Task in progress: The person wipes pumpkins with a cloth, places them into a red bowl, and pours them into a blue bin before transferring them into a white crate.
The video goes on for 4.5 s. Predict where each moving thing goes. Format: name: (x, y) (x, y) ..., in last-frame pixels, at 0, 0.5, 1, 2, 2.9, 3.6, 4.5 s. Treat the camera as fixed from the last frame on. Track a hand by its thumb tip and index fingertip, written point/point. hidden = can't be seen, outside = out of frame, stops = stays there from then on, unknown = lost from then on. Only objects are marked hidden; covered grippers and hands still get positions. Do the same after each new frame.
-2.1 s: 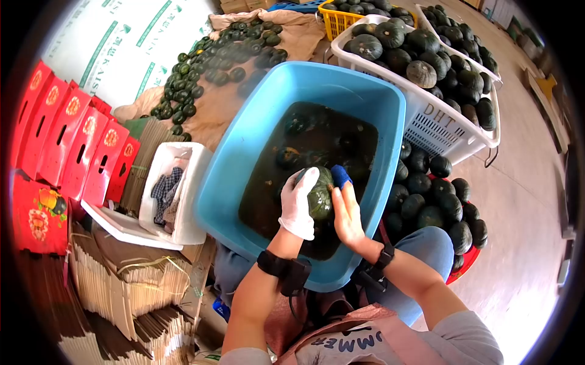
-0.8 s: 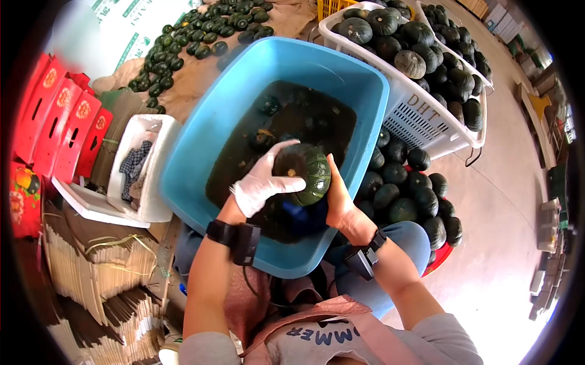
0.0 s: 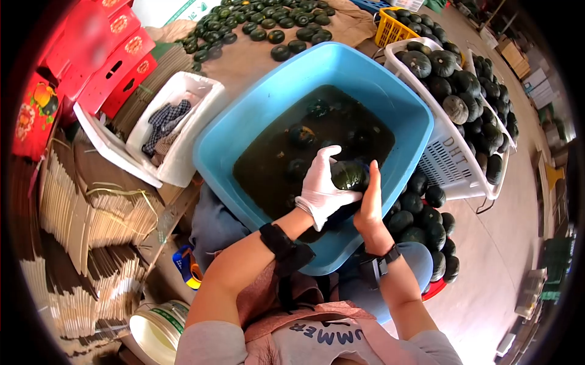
blue cloth: (347, 210) (333, 205) (351, 177) (349, 154) (338, 159) hidden (352, 188)
dark green pumpkin: (347, 178) (296, 45) hidden hidden hidden hidden hidden
small dark green pumpkin: hidden hidden hidden (344, 180) (332, 179) (350, 185) (329, 170)
left hand: (358, 191)/(337, 148) (272, 46)/(288, 61) (317, 174)/(312, 159) (352, 170)/(343, 152) (328, 157)/(341, 156) (352, 165)/(351, 145) (333, 180)/(324, 159)
right hand: (372, 162)/(352, 159) (337, 198)/(332, 185) (338, 199)/(353, 172) (368, 154)/(356, 149) (337, 169)/(334, 153) (362, 158)/(352, 164) (331, 187)/(341, 199)

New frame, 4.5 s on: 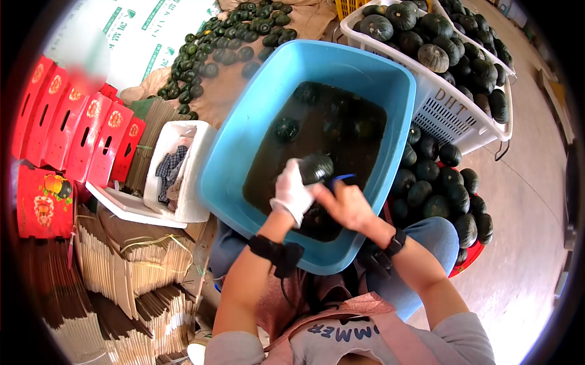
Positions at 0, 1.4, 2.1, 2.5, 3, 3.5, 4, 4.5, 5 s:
blue cloth: (340, 182) (307, 142) (332, 149) (348, 154) (328, 152) (340, 168) (352, 183) (379, 148) (330, 160)
glossy dark green pumpkin: hidden (303, 154) (332, 167) (325, 163) (326, 180) (337, 177) (213, 38) hidden hidden
left hand: (322, 179)/(306, 162) (296, 128)/(318, 133) (304, 142)/(315, 139) (335, 157)/(310, 148) (319, 161)/(321, 154) (353, 184)/(334, 152) (302, 139)/(301, 142) (327, 218)/(331, 200) (348, 175)/(339, 149)
right hand: (315, 188)/(335, 195) (304, 146)/(307, 142) (360, 133)/(331, 146) (357, 144)/(330, 143) (334, 144)/(321, 159) (348, 166)/(329, 168) (345, 177)/(348, 157) (363, 166)/(378, 136) (319, 179)/(323, 164)

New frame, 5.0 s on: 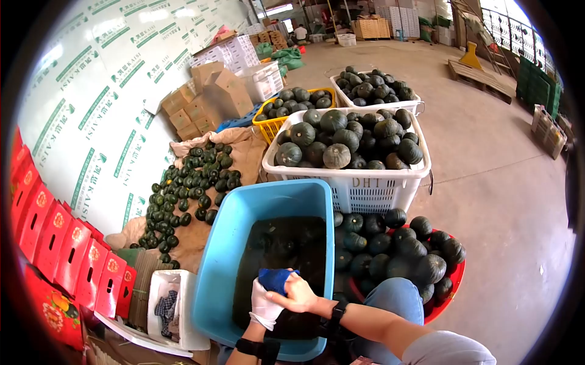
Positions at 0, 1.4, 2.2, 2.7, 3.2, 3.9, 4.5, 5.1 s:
blue cloth: (275, 279) (294, 288) (296, 309) (289, 305) (292, 279) (289, 272) (288, 268) (285, 291)
large green pumpkin: (274, 292) (276, 278) (285, 283) (176, 231) hidden hidden hidden hidden
ribbed green pumpkin: hidden hidden hidden hidden (283, 286) (267, 281) (263, 276) (271, 290)
left hand: (288, 286)/(277, 270) (274, 283)/(271, 271) (286, 291)/(268, 271) (241, 244)/(234, 242) (277, 272)/(288, 277) (258, 275)/(261, 266) (254, 278)/(260, 265) (266, 281)/(267, 271)
right hand: (270, 295)/(273, 283) (285, 267)/(280, 265) (300, 266)/(281, 274) (286, 308)/(282, 301) (282, 294)/(283, 283) (282, 275)/(279, 267) (280, 270)/(280, 259) (276, 261)/(270, 271)

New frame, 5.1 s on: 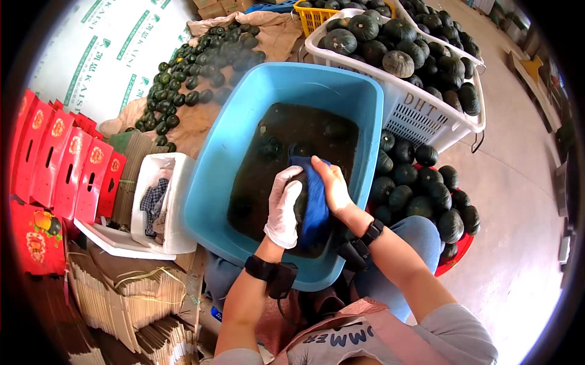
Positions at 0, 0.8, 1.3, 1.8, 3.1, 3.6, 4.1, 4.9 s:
blue cloth: (314, 199) (328, 207) (319, 216) (309, 202) hidden (300, 189) (322, 200) (306, 184)
small green pumpkin: hidden hidden hidden hidden (304, 196) (288, 206) (271, 180) hidden
left hand: (296, 182)/(299, 167) (313, 198)/(299, 180) (302, 181)/(271, 167) (256, 208)/(246, 206) (314, 204)/(304, 165) (273, 175)/(285, 179) (246, 156)/(275, 162) (290, 156)/(312, 169)
right hand: (313, 157)/(300, 169) (316, 177)/(318, 172) (328, 178)/(306, 187) (301, 199)/(302, 192) (305, 168)/(298, 177) (287, 202)/(293, 175) (316, 172)/(314, 173) (294, 212)/(299, 179)

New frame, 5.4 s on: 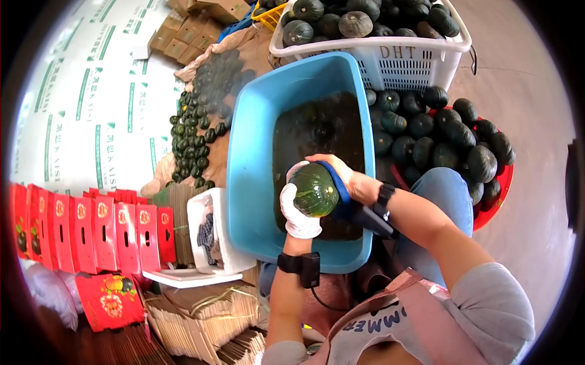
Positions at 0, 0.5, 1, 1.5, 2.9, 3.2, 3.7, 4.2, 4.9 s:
blue cloth: (338, 187) (311, 160) (315, 159) (310, 164) (329, 177) (334, 209) (331, 167) (325, 158) (311, 155)
green pumpkin with orange patch: (314, 190) (315, 188) (303, 187) (292, 181) (307, 186) (310, 178) hidden hidden hidden
left hand: (283, 182)/(301, 162) (295, 176)/(302, 165) (271, 180)/(290, 168) (267, 178)/(274, 170) (301, 180)/(277, 156) (325, 180)/(289, 167) (329, 200)/(315, 187) (325, 193)/(288, 160) (326, 195)/(283, 168)
right hand: (308, 154)/(301, 168) (309, 145)/(302, 163) (316, 154)/(302, 165) (307, 166)/(300, 155) (321, 144)/(304, 163) (327, 153)/(305, 169) (333, 189)/(324, 155) (334, 182)/(318, 139) (302, 170)/(295, 139)

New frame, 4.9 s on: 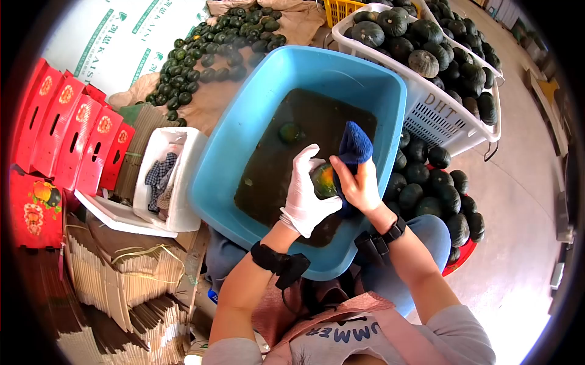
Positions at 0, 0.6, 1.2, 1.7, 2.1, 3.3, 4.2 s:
blue cloth: (354, 151) (349, 151) (343, 165) (328, 168) (308, 134) (340, 145) (351, 137)
green pumpkin with orange spot: (325, 181) (321, 187) (258, 139) hidden hidden hidden hidden
round olive green pumpkin: (291, 133) (291, 133) (295, 140) (298, 145) (300, 149) (321, 167) (320, 167)
left hand: (339, 196)/(315, 147) (332, 200)/(311, 154) (265, 150)/(257, 123) (296, 141)/(278, 125) (300, 136)/(308, 137) (291, 143)/(314, 144) (295, 144)/(312, 143)
right hand: (333, 160)/(348, 126) (332, 159)/(343, 129) (349, 166)/(354, 133) (312, 171)/(325, 163) (309, 124)/(305, 135) (347, 148)/(328, 140) (386, 143)/(347, 110)

